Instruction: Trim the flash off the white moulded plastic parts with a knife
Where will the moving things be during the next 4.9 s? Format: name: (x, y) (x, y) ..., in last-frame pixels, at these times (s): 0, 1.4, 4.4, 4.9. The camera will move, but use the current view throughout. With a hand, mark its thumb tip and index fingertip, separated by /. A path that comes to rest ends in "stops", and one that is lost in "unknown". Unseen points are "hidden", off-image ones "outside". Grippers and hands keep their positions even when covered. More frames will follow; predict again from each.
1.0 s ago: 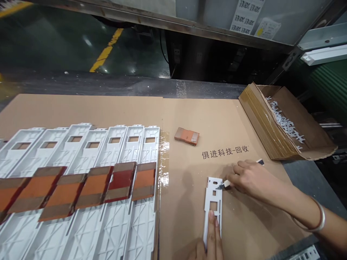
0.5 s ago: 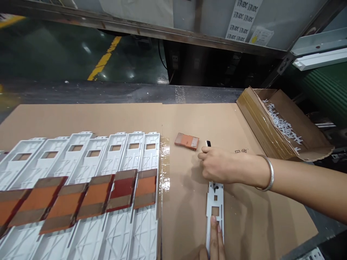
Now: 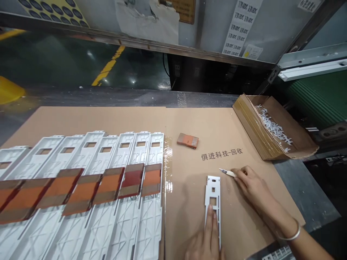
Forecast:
utility knife with cream handle: (232, 175) (275, 226) stops
white slotted plastic part: (213, 218) outside hidden hidden
long white plastic part with square window: (316, 69) (316, 69) (296, 78) (237, 162)
left hand: (213, 241)/(215, 216) outside/(242, 230) unknown
right hand: (237, 176)/(231, 171) outside (276, 71)/(278, 70) unknown

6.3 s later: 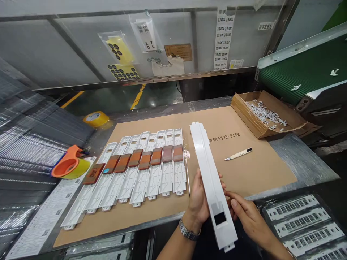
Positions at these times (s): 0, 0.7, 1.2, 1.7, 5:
long white plastic part with square window: (211, 182) (208, 182) (208, 174) (188, 171) hidden
left hand: (201, 168)/(219, 173) (198, 173)/(205, 169) (201, 175)/(210, 170) (183, 172)/(197, 170) unknown
right hand: (230, 199)/(220, 193) (222, 220)/(211, 196) (220, 220)/(213, 194) (232, 178)/(229, 167) unknown

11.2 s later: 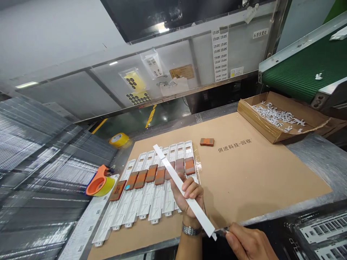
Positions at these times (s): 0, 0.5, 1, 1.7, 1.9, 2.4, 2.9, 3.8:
utility knife with cream handle: hidden hidden (245, 217) (236, 214) (236, 214) (240, 205) (250, 205) (237, 211)
long white plastic part with square window: (184, 190) (186, 189) (182, 180) (175, 182) (174, 182) (165, 186) (170, 189) (167, 188)
left hand: (172, 181)/(179, 176) (176, 180)/(183, 175) (192, 183)/(183, 171) (194, 181)/(176, 177) (193, 181)/(175, 177) (204, 188)/(174, 183) (193, 186)/(177, 184) (191, 185)/(173, 185)

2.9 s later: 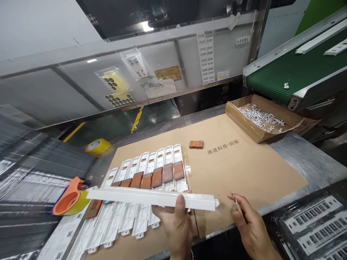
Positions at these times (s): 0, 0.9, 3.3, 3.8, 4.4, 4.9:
utility knife with cream handle: (237, 207) (225, 214) hidden (224, 203) (212, 234) (205, 236)
long white plastic part with square window: (155, 199) (150, 199) hidden (160, 178) (156, 192) (157, 192)
left hand: (179, 193)/(162, 193) (177, 193)/(158, 194) (200, 198)/(205, 180) (173, 209)/(181, 179) (148, 192)/(158, 176) (148, 194)/(156, 181)
right hand: (232, 209)/(225, 199) (229, 220)/(225, 215) unknown

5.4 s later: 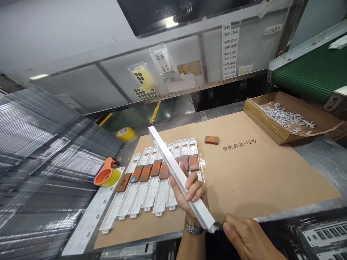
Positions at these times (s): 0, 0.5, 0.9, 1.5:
utility knife with cream handle: (220, 226) (220, 227) (220, 228) (234, 209)
long white plastic part with square window: (181, 178) (179, 178) (182, 178) (171, 179)
left hand: (172, 178)/(181, 167) (170, 178)/(179, 167) (173, 178)/(182, 166) (181, 182)/(186, 173)
right hand: (223, 223)/(233, 241) (222, 224)/(232, 241) (222, 228)/(231, 246) (235, 214)/(229, 209)

